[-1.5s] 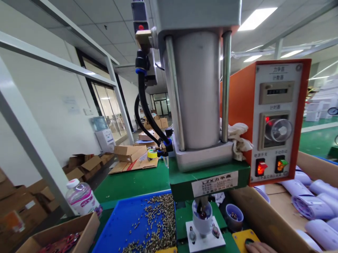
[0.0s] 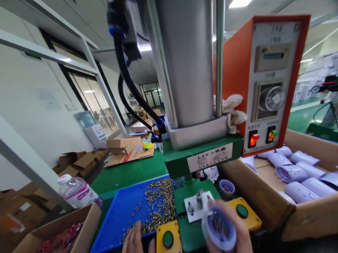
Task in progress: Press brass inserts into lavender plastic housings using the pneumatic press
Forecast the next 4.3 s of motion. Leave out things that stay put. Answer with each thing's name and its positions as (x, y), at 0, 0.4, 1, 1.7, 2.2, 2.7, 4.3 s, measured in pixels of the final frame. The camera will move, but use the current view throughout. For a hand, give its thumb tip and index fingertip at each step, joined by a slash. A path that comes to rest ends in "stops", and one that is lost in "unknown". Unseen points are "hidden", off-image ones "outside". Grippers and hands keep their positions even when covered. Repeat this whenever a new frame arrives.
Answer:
lavender plastic housing: (227, 189) (227, 189) (228, 188) (206, 182) (201, 194) (203, 193) (200, 192)

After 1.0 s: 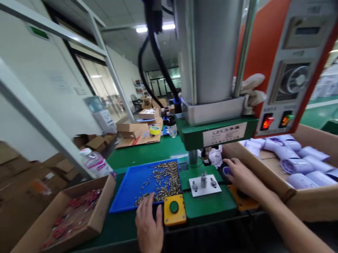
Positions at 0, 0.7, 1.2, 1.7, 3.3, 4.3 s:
lavender plastic housing: (228, 172) (208, 164) (203, 175) stops
right hand: (230, 176)/(223, 166) (207, 165)/(204, 153) (200, 180)/(201, 160) (240, 207)/(239, 194) (201, 178)/(202, 156) (241, 206)/(238, 194)

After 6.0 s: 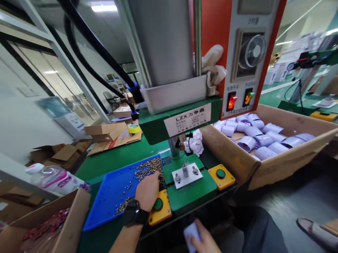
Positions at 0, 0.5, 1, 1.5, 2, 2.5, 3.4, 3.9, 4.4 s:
lavender plastic housing: hidden hidden (244, 121) (183, 156) (182, 163) (183, 166) (182, 162) (181, 163) (183, 165)
left hand: (157, 178)/(160, 179) (156, 175)/(159, 177) (154, 177)/(158, 179) (154, 180)/(157, 182) (151, 189)/(154, 187) unknown
right hand: (185, 227)/(184, 217) (230, 176)/(223, 167) (243, 118)/(240, 114) (181, 158)/(180, 141) (182, 173)/(181, 149) (216, 179)/(212, 168) (179, 171)/(180, 146) (187, 171)/(186, 147) (217, 183)/(215, 174)

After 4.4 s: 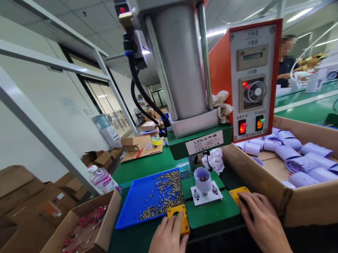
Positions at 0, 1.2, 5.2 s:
left hand: (180, 235)/(182, 214) (172, 181)/(172, 182) unknown
right hand: (241, 206)/(239, 196) (199, 183)/(204, 158) (205, 187)/(201, 168)

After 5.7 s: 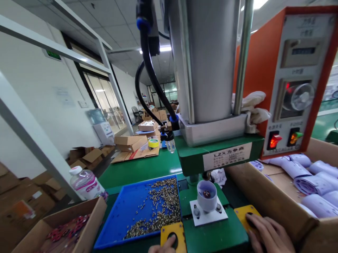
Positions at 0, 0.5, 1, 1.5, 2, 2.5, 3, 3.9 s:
right hand: (246, 229)/(243, 212) (254, 229)/(249, 216) (255, 230)/(266, 213) (255, 229)/(264, 215) (255, 231)/(263, 216) (255, 232)/(260, 216) (259, 232)/(253, 214) (251, 228)/(261, 209)

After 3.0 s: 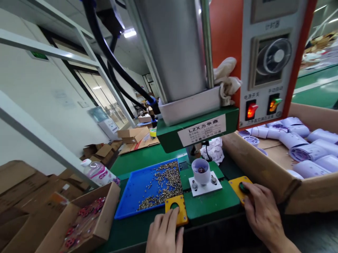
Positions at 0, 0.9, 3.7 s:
left hand: (179, 229)/(180, 210) (170, 177)/(171, 179) unknown
right hand: (248, 198)/(243, 184) (241, 196)/(250, 180) (219, 169)/(218, 152)

